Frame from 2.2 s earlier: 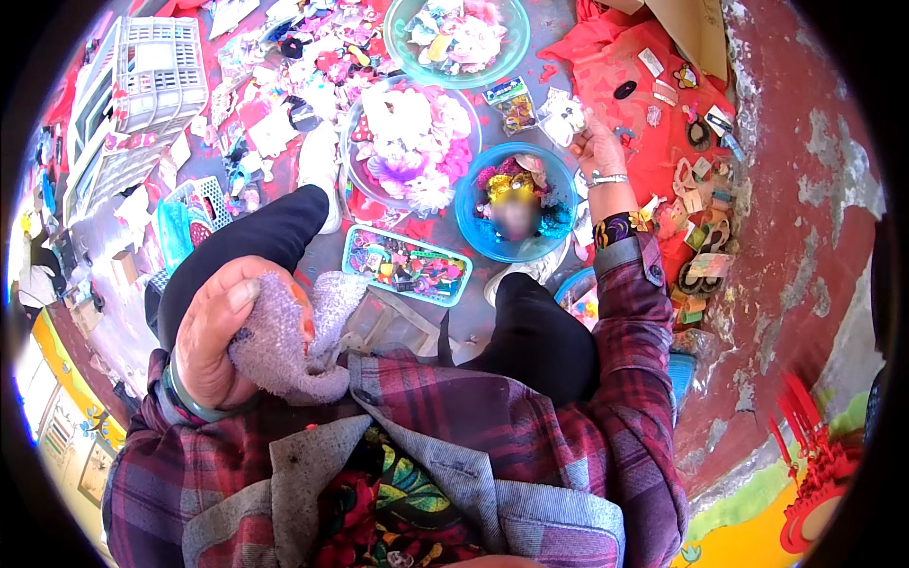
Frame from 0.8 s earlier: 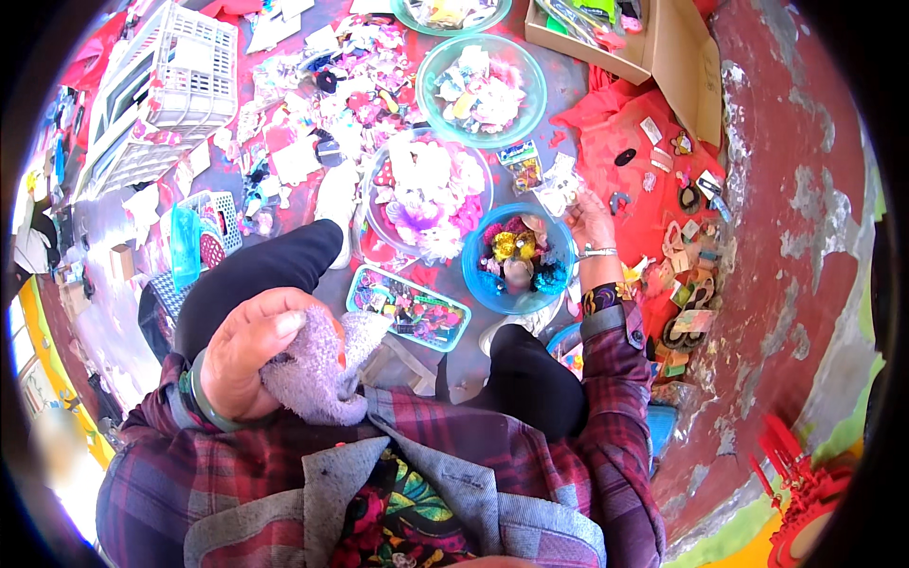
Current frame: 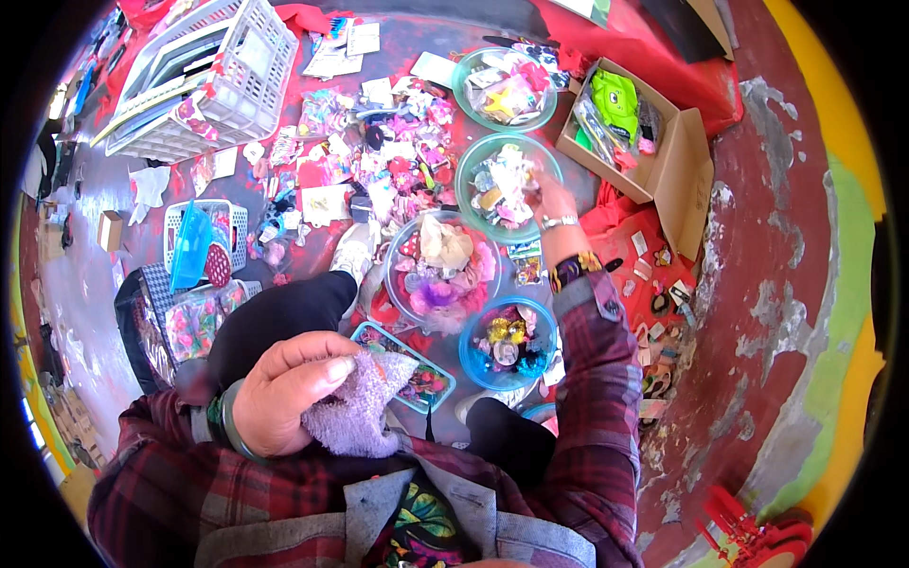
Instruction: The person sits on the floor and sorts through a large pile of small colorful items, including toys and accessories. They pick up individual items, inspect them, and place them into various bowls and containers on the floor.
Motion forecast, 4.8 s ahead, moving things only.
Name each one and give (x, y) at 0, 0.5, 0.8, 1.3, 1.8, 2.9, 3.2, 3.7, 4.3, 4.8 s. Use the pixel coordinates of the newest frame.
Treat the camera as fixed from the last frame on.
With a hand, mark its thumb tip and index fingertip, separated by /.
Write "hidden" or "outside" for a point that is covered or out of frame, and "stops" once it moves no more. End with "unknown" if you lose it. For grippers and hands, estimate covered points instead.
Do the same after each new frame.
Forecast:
fuzzy lavender cloth: (355, 406) (331, 388) (338, 396) (389, 383) (420, 317) (391, 311) (384, 311) (382, 325) (383, 383) (387, 468)
card with pink hair clip: (642, 268) (642, 268) (642, 268) (642, 268) (642, 268) (644, 271) (644, 272) (630, 251) (657, 290) outside
white hair clip card: (639, 243) (639, 243) (639, 243) (639, 243) (639, 243) (639, 243) (639, 243) (632, 250) (677, 306) outside
black oval hair clip: (612, 264) (612, 264) (612, 264) (612, 264) (612, 264) (610, 268) (584, 301) (584, 301) (584, 301) hidden
left hand: (336, 368)/(368, 365) (300, 347)/(338, 361) (305, 343)/(337, 369) (349, 318)/(374, 331) (398, 253)/(408, 270) (369, 253)/(377, 269) (363, 254)/(373, 272) (362, 272)/(370, 288) (362, 312)/(384, 359) (426, 433)/(463, 408)
right hand: (537, 169)/(534, 170) (552, 124)/(545, 131) (569, 275)/(564, 277) (587, 278)/(589, 280) (631, 268)/(644, 264) (614, 251)/(622, 248) (641, 276)/(654, 266) (614, 253)/(633, 258) (651, 297)/(631, 272) (476, 432)/(486, 378)

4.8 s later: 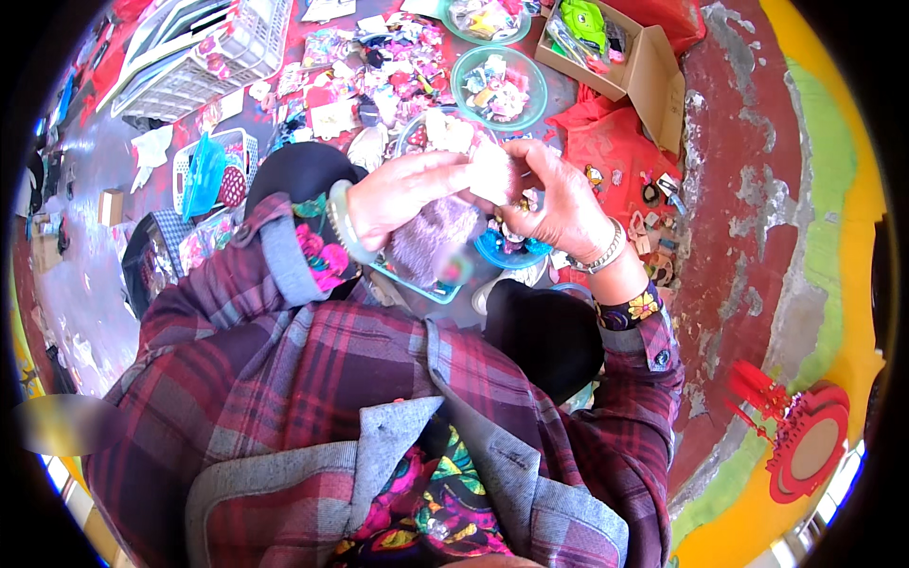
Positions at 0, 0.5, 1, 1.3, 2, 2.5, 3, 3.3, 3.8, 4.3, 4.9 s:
fuzzy lavender cloth: (430, 239) (415, 251) (415, 240) (415, 238) (415, 240) (413, 243) (416, 249) (418, 247) (416, 248) (439, 307) (427, 197)
card with pink hair clip: (500, 173) (542, 172) (563, 160) (554, 160) (560, 160) (526, 168) (497, 201) (491, 198) (504, 191) (551, 179) (513, 123)
white hair clip card: (490, 172) (446, 245) (463, 198) (466, 192) (470, 196) (466, 207) (472, 216) (472, 205) (501, 180) (530, 118) (514, 78)
left hand: (468, 166)/(493, 169) (460, 204)/(488, 195) (457, 186)/(482, 183) (452, 185)/(477, 180) (454, 193)/(474, 188) (455, 194)/(476, 192) (458, 203)/(476, 191) (453, 199)/(469, 188) (451, 202)/(468, 183) (463, 281)/(487, 265) (436, 194)/(455, 189)
right hand: (506, 205)/(507, 152) (538, 201)/(536, 150) (564, 181)/(564, 154) (564, 177)/(557, 155) (574, 174)/(576, 164) (539, 184)/(536, 163) (510, 209)/(496, 184) (507, 209)/(490, 177) (536, 171)/(531, 177) (574, 171)/(576, 172) (529, 111)/(530, 116)

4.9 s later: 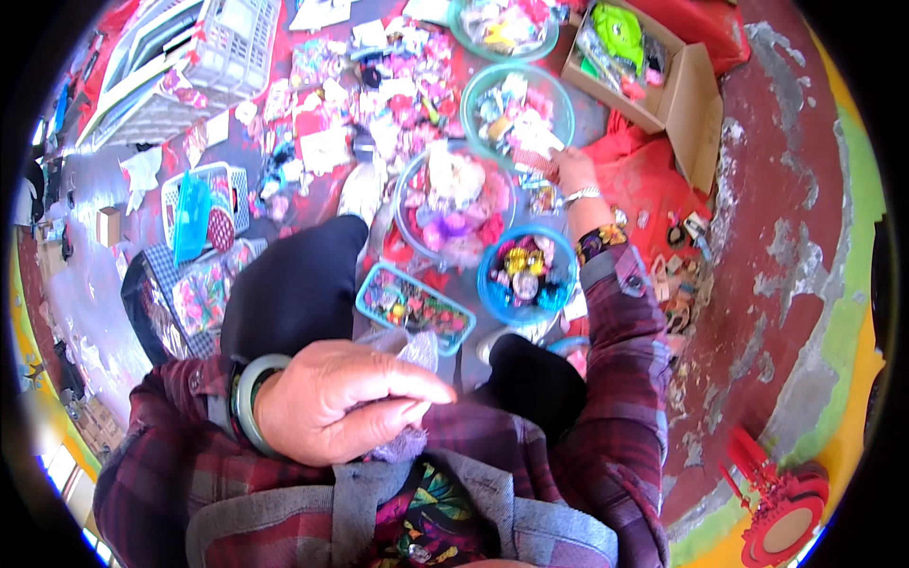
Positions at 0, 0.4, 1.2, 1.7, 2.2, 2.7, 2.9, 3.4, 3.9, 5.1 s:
fuzzy lavender cloth: (402, 412) (405, 386) (437, 366) (424, 345) (422, 350) (393, 344) (387, 332) (392, 353) (443, 353) hidden
card with pink hair clip: (533, 160) (512, 139) (496, 139) (497, 141) hidden hidden hidden hidden hidden hidden
white hair clip card: (538, 142) (520, 122) (508, 121) (508, 129) (522, 126) (526, 91) (535, 20) hidden hidden hidden
left hand: (413, 411)/(439, 392) (413, 388)/(434, 370) (430, 355)/(454, 343) (414, 344)/(439, 334) (423, 352)/(446, 339) (396, 353)/(418, 333) (389, 343)/(412, 323) (388, 351)/(413, 337) (413, 337)/(439, 325) unknown
right hand: (553, 148)/(553, 153) (540, 133)/(538, 135) (516, 131)/(524, 118) (519, 139)/(519, 131) (507, 149)/(507, 145) (535, 91)/(533, 93) (545, 36)/(539, 37) (592, 132)/(584, 133) (601, 248)/(600, 248) (628, 220)/(633, 215)

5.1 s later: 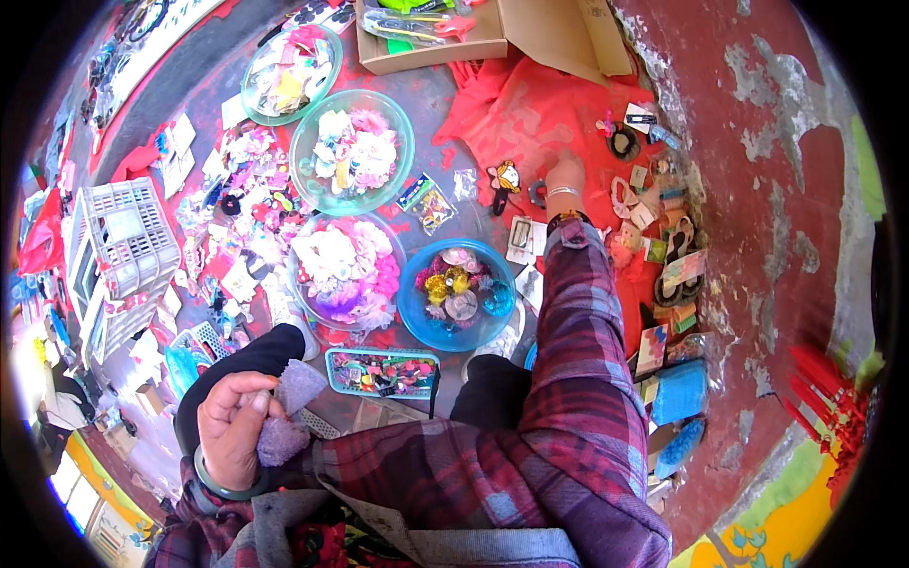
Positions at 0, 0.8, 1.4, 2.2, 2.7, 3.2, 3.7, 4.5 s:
fuzzy lavender cloth: hidden (277, 462) (269, 469) (285, 462) (302, 447) (298, 451) (292, 454) (281, 451)
small clear pink packet: hidden (478, 170) (426, 188) hidden hidden hidden hidden hidden
right hand: (559, 162)/(562, 152) (481, 173)/(478, 157) (421, 182)/(423, 176) (575, 238)/(579, 235) (551, 191)/(551, 182) (554, 190)/(553, 183) (558, 187)/(556, 183) (517, 178)/(511, 164)

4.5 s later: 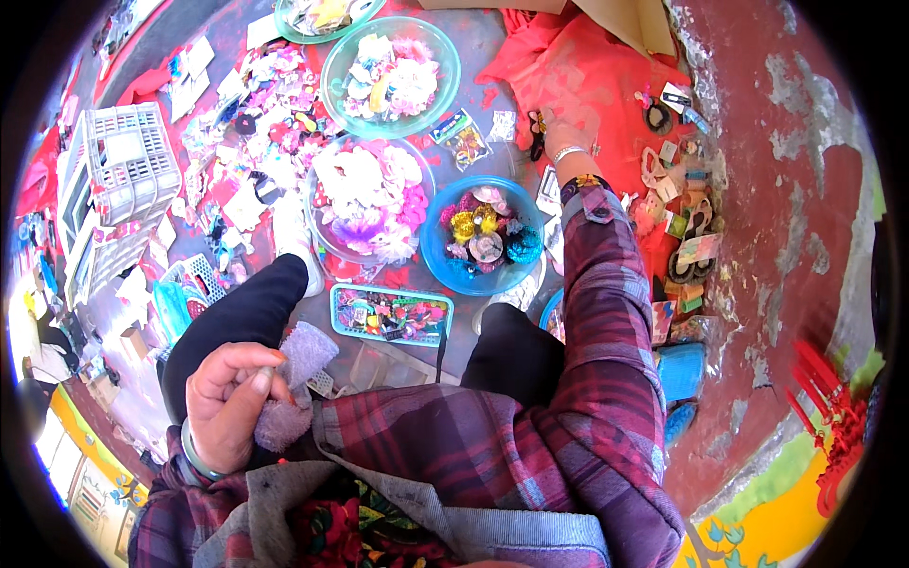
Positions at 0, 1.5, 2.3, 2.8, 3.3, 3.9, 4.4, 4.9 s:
fuzzy lavender cloth: (293, 388) (294, 409) (293, 409) (293, 410) (291, 408) (279, 426) (289, 438) (288, 419)
cartoon girl hair clip: (538, 122) (573, 162) (559, 148) (563, 130) (539, 118) (540, 90) (206, 435) (199, 440)
blue fuzzy hair tie: hidden (579, 178) (572, 166) (551, 157) (526, 146) (526, 136) (224, 535) (236, 550)
left hand: (259, 377)/(273, 359) (262, 396)/(277, 379) (261, 397)/(277, 380) (262, 398)/(276, 378) (262, 397)/(278, 379) (260, 393)/(274, 375) (263, 422)/(256, 345) (251, 400)/(241, 345)
right hand: (549, 129)/(544, 115) (590, 172)/(585, 165) (581, 164)/(577, 145) (562, 148)/(558, 136) (543, 141)/(538, 132) (554, 115)/(546, 108) (291, 359)/(290, 344) (317, 414)/(292, 345)

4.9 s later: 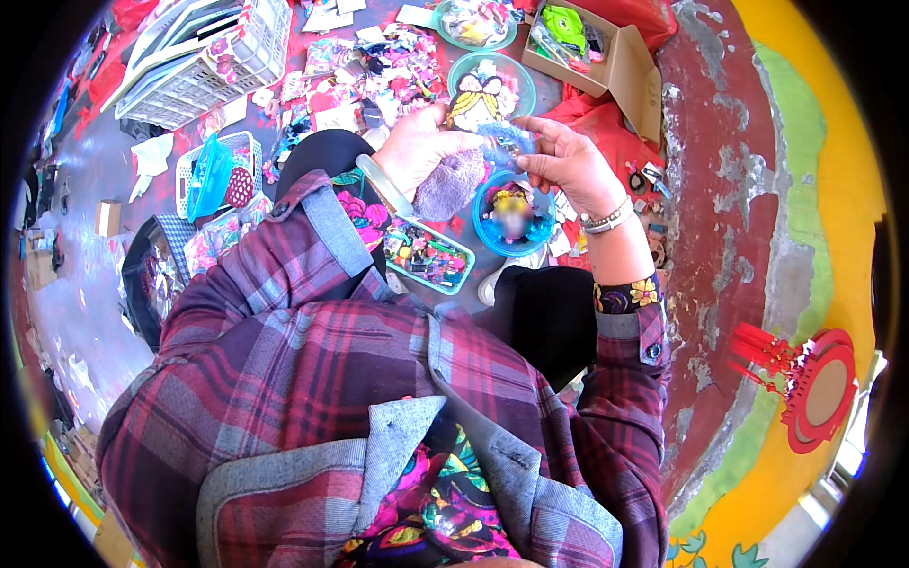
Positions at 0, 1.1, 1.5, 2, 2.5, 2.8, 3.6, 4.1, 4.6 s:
fuzzy lavender cloth: (449, 186) (444, 182) (442, 181) (394, 136) (437, 199) (432, 196) (423, 274) (426, 273) (419, 236)
cartoon girl hair clip: (476, 105) (503, 157) (533, 137) (577, 143) (466, 127) (455, 123) (573, 123) (552, 124) (551, 135)
blue fuzzy hair tie: (504, 143) (530, 152) (563, 139) (523, 136) (476, 136) (484, 144) (576, 132) (557, 134) (558, 145)
left hand: (477, 134)/(482, 112) (453, 155)/(486, 138) (452, 128)/(467, 105) (393, 82)/(404, 75) (466, 129)/(483, 128) (463, 137)/(477, 135) (471, 253)/(482, 241) (468, 249)/(481, 238) (469, 266)/(480, 247)
right hand: (523, 157)/(517, 127) (552, 148)/(543, 144) (551, 144)/(552, 136) (591, 151)/(594, 142) (509, 169)/(492, 145) (515, 149)/(507, 133) (590, 138)/(590, 132) (571, 140)/(573, 133) (569, 145)/(569, 139)

